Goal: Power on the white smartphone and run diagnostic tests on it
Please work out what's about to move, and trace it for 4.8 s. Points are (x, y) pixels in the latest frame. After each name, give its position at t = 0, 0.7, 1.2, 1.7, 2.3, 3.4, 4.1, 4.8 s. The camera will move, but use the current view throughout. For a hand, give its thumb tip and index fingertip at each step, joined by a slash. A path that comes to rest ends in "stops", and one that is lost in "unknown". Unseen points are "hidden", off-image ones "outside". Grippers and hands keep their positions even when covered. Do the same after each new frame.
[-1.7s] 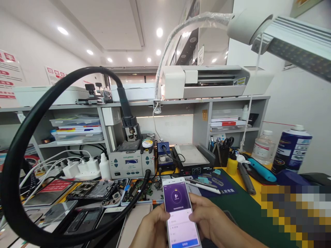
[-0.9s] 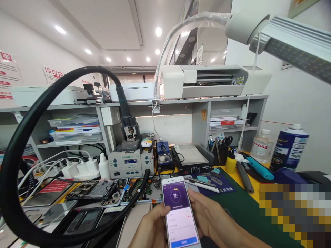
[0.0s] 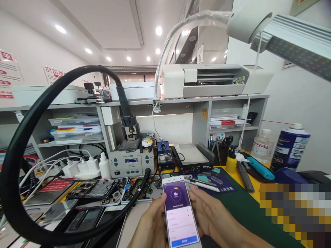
left hand: (168, 194)/(185, 195) (171, 198)/(182, 196) (171, 200)/(181, 196) (171, 202)/(181, 198) (172, 207)/(181, 197) (174, 216)/(180, 196) (176, 209)/(185, 197) (175, 209)/(184, 198)
right hand: (191, 185)/(172, 194) (189, 185)/(171, 195) (188, 187)/(170, 195) (187, 187)/(171, 194) (188, 190)/(173, 194) (186, 197)/(173, 195) (186, 193)/(174, 193) (186, 193)/(174, 194)

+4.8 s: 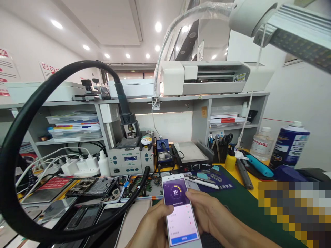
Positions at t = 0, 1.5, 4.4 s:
left hand: (174, 206)/(183, 196) (176, 232)/(185, 201) (176, 225)/(181, 195)
right hand: (186, 191)/(174, 191) (192, 234)/(172, 200) (188, 187)/(173, 208)

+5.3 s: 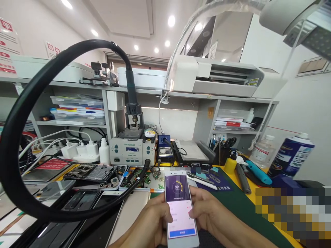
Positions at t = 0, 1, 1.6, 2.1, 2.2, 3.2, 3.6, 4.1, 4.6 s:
left hand: (175, 219)/(185, 199) (171, 211)/(182, 191) (172, 212)/(184, 196) (171, 212)/(185, 197) (171, 211)/(184, 197) (171, 210)/(179, 189) (171, 210)/(181, 190) (172, 207)/(183, 190) (167, 199)/(182, 189)
right hand: (192, 219)/(174, 190) (183, 207)/(172, 190) (183, 200)/(172, 190) (184, 196)/(173, 190) (184, 196)/(173, 191) (184, 197)/(172, 189) (185, 203)/(172, 187) (186, 222)/(172, 193) (204, 194)/(197, 179)

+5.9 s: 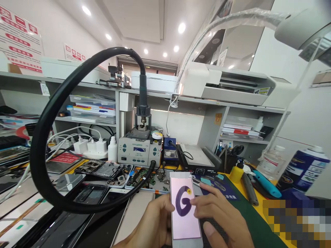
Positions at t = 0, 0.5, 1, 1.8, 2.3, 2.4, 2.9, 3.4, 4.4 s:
white smartphone: (185, 208) (183, 205) (180, 201) (184, 205) (185, 205) (185, 205) (187, 209) stops
left hand: (175, 206)/(189, 201) (173, 201)/(188, 198) (171, 197)/(186, 199) (173, 199)/(187, 200) (175, 201)/(189, 193) (175, 202)/(189, 193) (177, 202)/(196, 199) (177, 203)/(194, 199) (177, 201)/(193, 198)
right hand: (205, 224)/(197, 221) (210, 215)/(206, 207) (190, 220)/(183, 187) (213, 222)/(185, 187) (210, 226)/(181, 191) (208, 226)/(180, 195) (203, 222)/(178, 196) (202, 216)/(180, 194) (192, 216)/(178, 195)

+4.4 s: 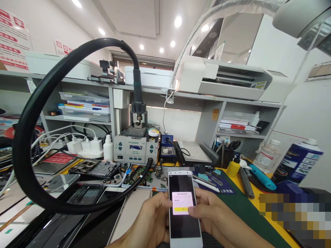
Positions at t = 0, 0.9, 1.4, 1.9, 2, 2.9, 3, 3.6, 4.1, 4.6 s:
left hand: (173, 198)/(190, 194) (172, 198)/(188, 193) (175, 206)/(191, 200) (173, 204)/(188, 196) stops
right hand: (188, 212)/(174, 192) (193, 198)/(175, 189) (200, 243)/(175, 190) (200, 242)/(174, 192) (196, 232)/(174, 191) (192, 199)/(177, 189) stops

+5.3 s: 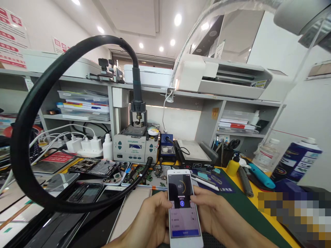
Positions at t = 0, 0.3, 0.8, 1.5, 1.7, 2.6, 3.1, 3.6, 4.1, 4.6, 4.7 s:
right hand: (190, 197)/(177, 187) (190, 198)/(176, 189) (190, 197)/(176, 189) (191, 200)/(176, 190) (191, 201)/(176, 189) (193, 207)/(176, 193) (193, 207)/(175, 191) (194, 209)/(175, 190) (199, 238)/(174, 189) (200, 244)/(173, 186) (199, 241)/(173, 187)

